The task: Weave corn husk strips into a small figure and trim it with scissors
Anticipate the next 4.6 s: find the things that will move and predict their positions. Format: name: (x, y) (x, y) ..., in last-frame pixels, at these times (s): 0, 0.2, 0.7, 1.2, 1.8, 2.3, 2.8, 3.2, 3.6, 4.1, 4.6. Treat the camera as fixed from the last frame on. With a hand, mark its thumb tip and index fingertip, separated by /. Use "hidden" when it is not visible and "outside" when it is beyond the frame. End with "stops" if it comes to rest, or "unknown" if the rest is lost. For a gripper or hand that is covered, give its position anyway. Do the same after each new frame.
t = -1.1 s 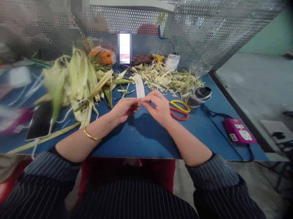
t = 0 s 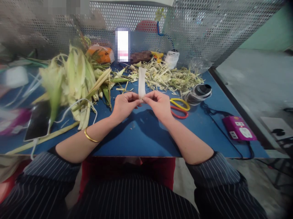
left hand: (145, 101)/(141, 100) (144, 99)/(141, 101) (143, 98)/(140, 101) (141, 98)/(138, 98) (142, 99)/(139, 99) (144, 98)/(141, 99) (145, 98)/(141, 100) (143, 98)/(138, 99) (142, 97)/(138, 99) stops

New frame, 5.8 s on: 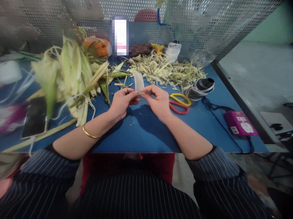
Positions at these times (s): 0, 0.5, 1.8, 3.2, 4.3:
pale wide corn husk strip: (139, 83) (139, 85) (138, 86) (139, 91) (141, 92)
left hand: (141, 91)/(136, 95) (141, 94)/(138, 92) (141, 93)/(137, 93) (141, 93)/(139, 94) (145, 96)/(143, 95)

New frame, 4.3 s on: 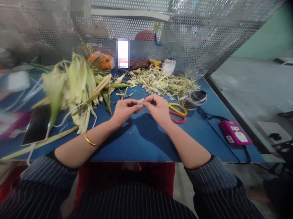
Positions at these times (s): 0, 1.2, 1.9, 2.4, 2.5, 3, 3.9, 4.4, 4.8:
pale wide corn husk strip: (141, 102) (142, 103) (140, 103) (141, 104) (140, 105) (145, 98) stops
cross-shaped corn husk figure: (125, 94) (125, 94) (125, 94) (125, 94) (125, 94) (125, 94) (141, 101) (140, 105) (139, 106)
left hand: (144, 106)/(143, 105) (142, 103)/(141, 105) (140, 103)/(139, 104) (142, 105)/(141, 106) (141, 105)/(140, 106) (129, 93)/(131, 90) (138, 99)/(138, 101) (142, 103)/(144, 104) (141, 104)/(143, 103)
right hand: (144, 103)/(145, 104) (144, 102)/(145, 102) (141, 104)/(142, 105) (143, 104)/(140, 103) (142, 105)/(139, 103) (145, 100)/(146, 102) (147, 98)/(147, 98) (145, 100)/(145, 99) (148, 98)/(147, 98)

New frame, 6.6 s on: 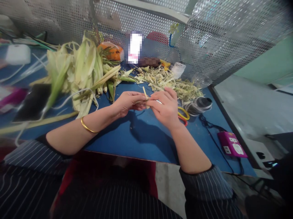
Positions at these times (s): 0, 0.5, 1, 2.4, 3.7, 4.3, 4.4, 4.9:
pale wide corn husk strip: (147, 100) (149, 102) (153, 104) (150, 105) (149, 105) (144, 101) stops
red and yellow scissors: (179, 114) (179, 114) (179, 114) (179, 114) (179, 114) (172, 108) (171, 108) (166, 113)
left hand: (148, 98)/(148, 99) (150, 105)/(148, 107) (154, 103)/(151, 101) (152, 103)/(149, 103) (151, 103)/(148, 102) (147, 100)/(144, 99) stops
right hand: (151, 102)/(147, 105) (150, 102)/(152, 103) (153, 99)/(153, 97) (152, 100)/(152, 101) (151, 101)/(151, 103) (178, 116)/(179, 114) (184, 119)/(184, 115) (177, 118)/(176, 118)

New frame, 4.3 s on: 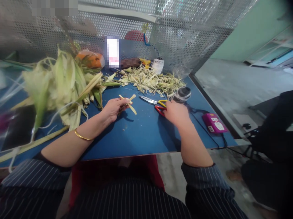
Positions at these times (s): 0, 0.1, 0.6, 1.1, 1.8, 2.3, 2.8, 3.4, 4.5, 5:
pale wide corn husk strip: (130, 103) (131, 103) (130, 103) (130, 103) (131, 104) (131, 103) (138, 117) (130, 105) (127, 102) (129, 104)
cross-shaped corn husk figure: (128, 102) (128, 103) (128, 102) (128, 103) (128, 103) (128, 103) (135, 117) (128, 106) (125, 103) (127, 105)
red and yellow scissors: (157, 103) (157, 104) (152, 109) (153, 110) (153, 110) (153, 110) (153, 110) (153, 110) (165, 129) (149, 118)
black spool of wire: (181, 96) (181, 96) (181, 96) (181, 96) (181, 96) (181, 96) (181, 96) (172, 98) (176, 97) (176, 97)
thin piece of wire: hidden hidden hidden hidden hidden (166, 125) (143, 124) (136, 105) (134, 104) (131, 106)
left hand: (132, 101)/(129, 101) (132, 102)/(129, 101) (132, 102)/(129, 101) (133, 103)/(129, 103) (133, 103)/(129, 102) (133, 103)/(129, 102) (139, 117)/(142, 117) (130, 105)/(129, 105) (129, 102)/(125, 101) (129, 103)/(128, 103)
right hand: (165, 109)/(166, 107) (170, 111)/(169, 107) (163, 111)/(163, 111) (167, 96)/(164, 94) (165, 103)/(161, 104) (163, 136)/(158, 131) (134, 138)/(131, 137) (166, 96)/(181, 91) (163, 131)/(160, 127) (150, 107)/(146, 117)

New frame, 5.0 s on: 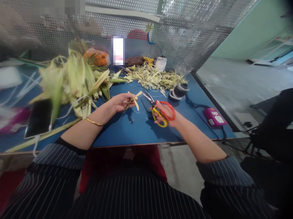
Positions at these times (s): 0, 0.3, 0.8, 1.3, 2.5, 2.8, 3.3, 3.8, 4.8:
pale wide corn husk strip: (136, 99) (136, 97) (138, 99) (138, 98) (142, 107) (147, 110) (141, 98) stops
cross-shaped corn husk figure: (134, 99) (134, 99) (136, 99) (136, 98) (139, 105) (144, 108) (138, 96) stops
red and yellow scissors: (157, 107) (164, 110) (170, 106) stops
thin piece of wire: (137, 100) (135, 102) (139, 101) (143, 96) (143, 102) (145, 103) (142, 100) stops
left hand: (135, 97)/(134, 97) (136, 97)/(135, 97) (137, 97)/(137, 98) (138, 96)/(137, 97) (143, 105)/(142, 105) (148, 109)/(147, 108) (141, 96)/(141, 96) (136, 96)/(137, 96) (139, 96)/(136, 96)
right hand: (155, 100)/(152, 110) (160, 112)/(163, 110) (145, 100)/(143, 96) (146, 93)/(148, 95) (147, 97)/(146, 101) (143, 99)/(145, 101) (144, 102)/(146, 104) (143, 104)/(142, 107) (143, 102)/(144, 105)

